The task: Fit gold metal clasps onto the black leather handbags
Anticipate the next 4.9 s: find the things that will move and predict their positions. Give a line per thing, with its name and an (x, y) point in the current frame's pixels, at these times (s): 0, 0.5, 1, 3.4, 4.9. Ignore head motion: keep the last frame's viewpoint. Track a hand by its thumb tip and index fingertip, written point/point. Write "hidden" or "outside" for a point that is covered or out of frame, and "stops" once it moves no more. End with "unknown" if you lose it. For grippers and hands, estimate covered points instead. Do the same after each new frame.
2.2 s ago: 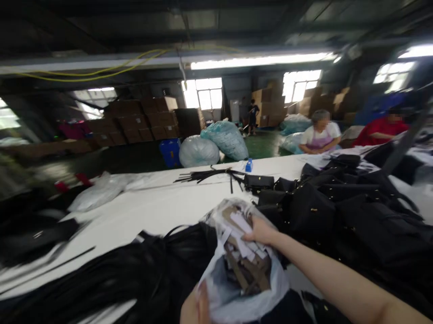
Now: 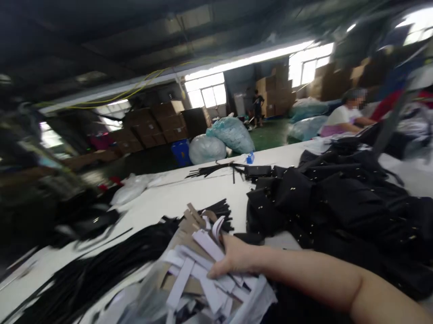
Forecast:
right hand: (210, 287)/(205, 247) outside unknown

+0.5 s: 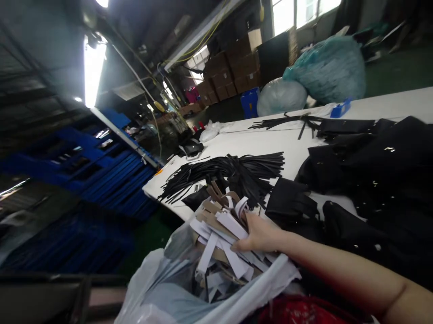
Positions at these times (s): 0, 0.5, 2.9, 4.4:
clear plastic bag of paper strips: (206, 274) outside outside (218, 282)
right hand: (235, 250)/(232, 224) (250, 315)/(244, 286) outside (269, 267)/(268, 257)

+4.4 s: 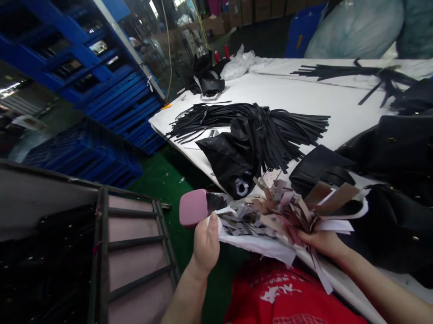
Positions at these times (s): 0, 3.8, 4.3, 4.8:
bunch of white and brown paper strips: (304, 214) (292, 179) (277, 184) (281, 182)
right hand: (292, 227)/(289, 218) (294, 173)/(299, 173) (281, 178)/(286, 178) (279, 182)/(294, 180)

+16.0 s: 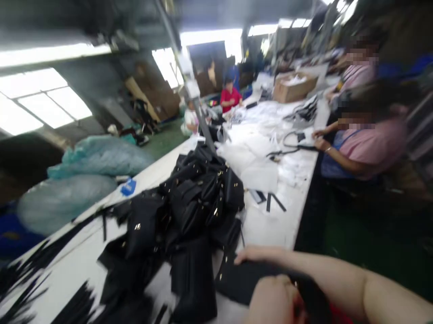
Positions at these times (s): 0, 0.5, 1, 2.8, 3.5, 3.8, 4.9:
black leather handbag with gold clasp: hidden hidden (265, 269) hidden (291, 238) (257, 249) (253, 256)

